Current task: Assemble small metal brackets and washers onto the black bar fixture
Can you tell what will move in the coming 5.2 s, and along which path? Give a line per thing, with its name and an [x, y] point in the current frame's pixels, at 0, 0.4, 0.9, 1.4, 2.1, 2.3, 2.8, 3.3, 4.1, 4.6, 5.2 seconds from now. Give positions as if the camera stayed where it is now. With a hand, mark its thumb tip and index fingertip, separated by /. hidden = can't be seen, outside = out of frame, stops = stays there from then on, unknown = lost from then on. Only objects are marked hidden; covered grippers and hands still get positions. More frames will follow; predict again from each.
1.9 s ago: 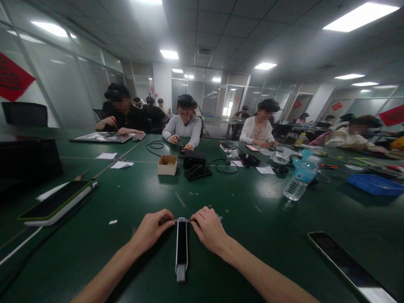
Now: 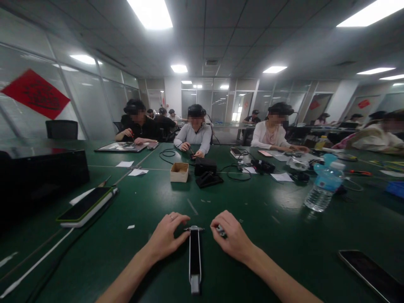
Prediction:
left hand: [188, 233]/[190, 223] [198, 241]/[198, 241] [183, 227]/[184, 228] [183, 229]/[184, 232] [186, 231]/[189, 231] [186, 231]/[187, 232] stops
right hand: [214, 227]/[212, 230] [202, 237]/[202, 240] [208, 230]/[205, 229] [208, 231]/[205, 233] stops

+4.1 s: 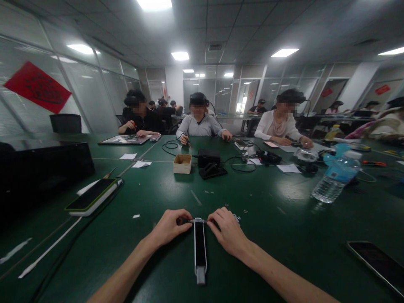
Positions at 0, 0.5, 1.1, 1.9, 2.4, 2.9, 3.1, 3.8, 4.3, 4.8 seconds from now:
small metal hinge bracket: hidden hidden hidden hidden [224, 219] [222, 218] [219, 214] [180, 213] [182, 225] [185, 225]
left hand: [190, 225]/[193, 222] [190, 224]/[192, 222] [190, 224]/[192, 223] [193, 223]/[194, 221] [188, 217]/[190, 213] [190, 218]/[193, 218] [192, 220]/[195, 219] [180, 205]/[183, 210] [183, 216]/[186, 220] [185, 216]/[187, 220]
right hand: [210, 222]/[208, 223] [210, 222]/[208, 224] [210, 222]/[208, 223] [208, 221]/[209, 221] [245, 197]/[243, 196] [227, 213]/[230, 217] [221, 210]/[222, 215] [213, 219]/[212, 222] [213, 222]/[210, 220] [211, 222]/[208, 223]

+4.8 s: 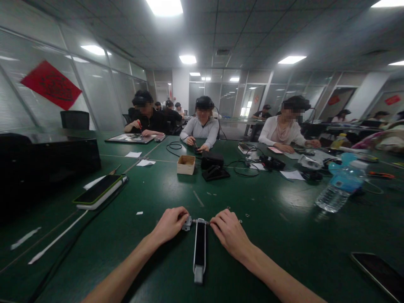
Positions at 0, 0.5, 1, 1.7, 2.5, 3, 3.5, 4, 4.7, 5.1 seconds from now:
small metal hinge bracket: hidden hidden [225, 223] [216, 222] [214, 224] [213, 225] [215, 230] [217, 231] stops
left hand: [187, 215]/[190, 220] [189, 216]/[190, 217] [187, 217]/[188, 219] [190, 223]/[191, 225] [191, 226]/[190, 227] [190, 228]/[191, 229] [192, 227]/[193, 229] stops
right hand: [213, 223]/[210, 224] [213, 223]/[210, 225] [217, 220]/[216, 218] [216, 226]/[216, 229] [215, 229]/[213, 230] [214, 230]/[212, 232] [215, 227]/[212, 227] [216, 226]/[214, 223] [232, 205]/[229, 207] [219, 221]/[218, 226]

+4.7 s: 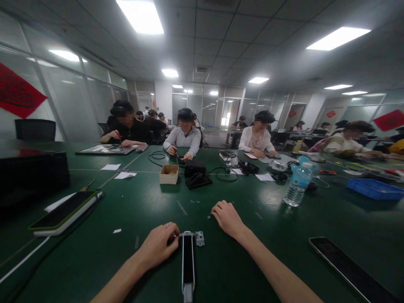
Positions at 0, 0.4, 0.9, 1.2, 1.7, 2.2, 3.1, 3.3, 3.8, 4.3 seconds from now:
left hand: [177, 238]/[178, 239] [177, 239]/[178, 240] [177, 239]/[178, 240] [177, 240]/[178, 241] [177, 241]/[177, 242] [178, 241]/[177, 242] [177, 235]/[178, 236] [176, 233]/[177, 234] [181, 239]/[185, 234] [185, 240]/[186, 241]
right hand: [214, 212]/[212, 214] [201, 228]/[201, 234] [199, 231]/[199, 238] [199, 232]/[198, 237] [197, 231]/[198, 239] [200, 236]/[199, 238] [230, 218]/[228, 217] [230, 219]/[229, 221] [193, 234]/[190, 238] [191, 238]/[187, 242]

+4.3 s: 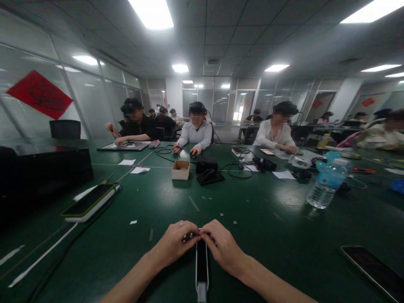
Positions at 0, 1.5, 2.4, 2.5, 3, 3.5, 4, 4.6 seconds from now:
left hand: [198, 236]/[199, 237] [192, 231]/[194, 231] [191, 233]/[191, 233] stops
right hand: [204, 235]/[200, 238] [213, 233]/[212, 234] [238, 222]/[235, 221] [236, 223]/[234, 222] [221, 234]/[217, 232] [217, 232]/[215, 232] [215, 234]/[212, 232] [214, 232]/[212, 233]

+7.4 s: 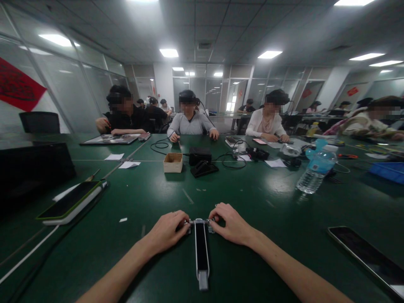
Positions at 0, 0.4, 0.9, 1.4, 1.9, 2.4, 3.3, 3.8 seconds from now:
right hand: [212, 223]/[211, 221] [219, 208]/[215, 204] [204, 219]/[200, 218] [201, 225]/[200, 223] [211, 225]/[210, 225] stops

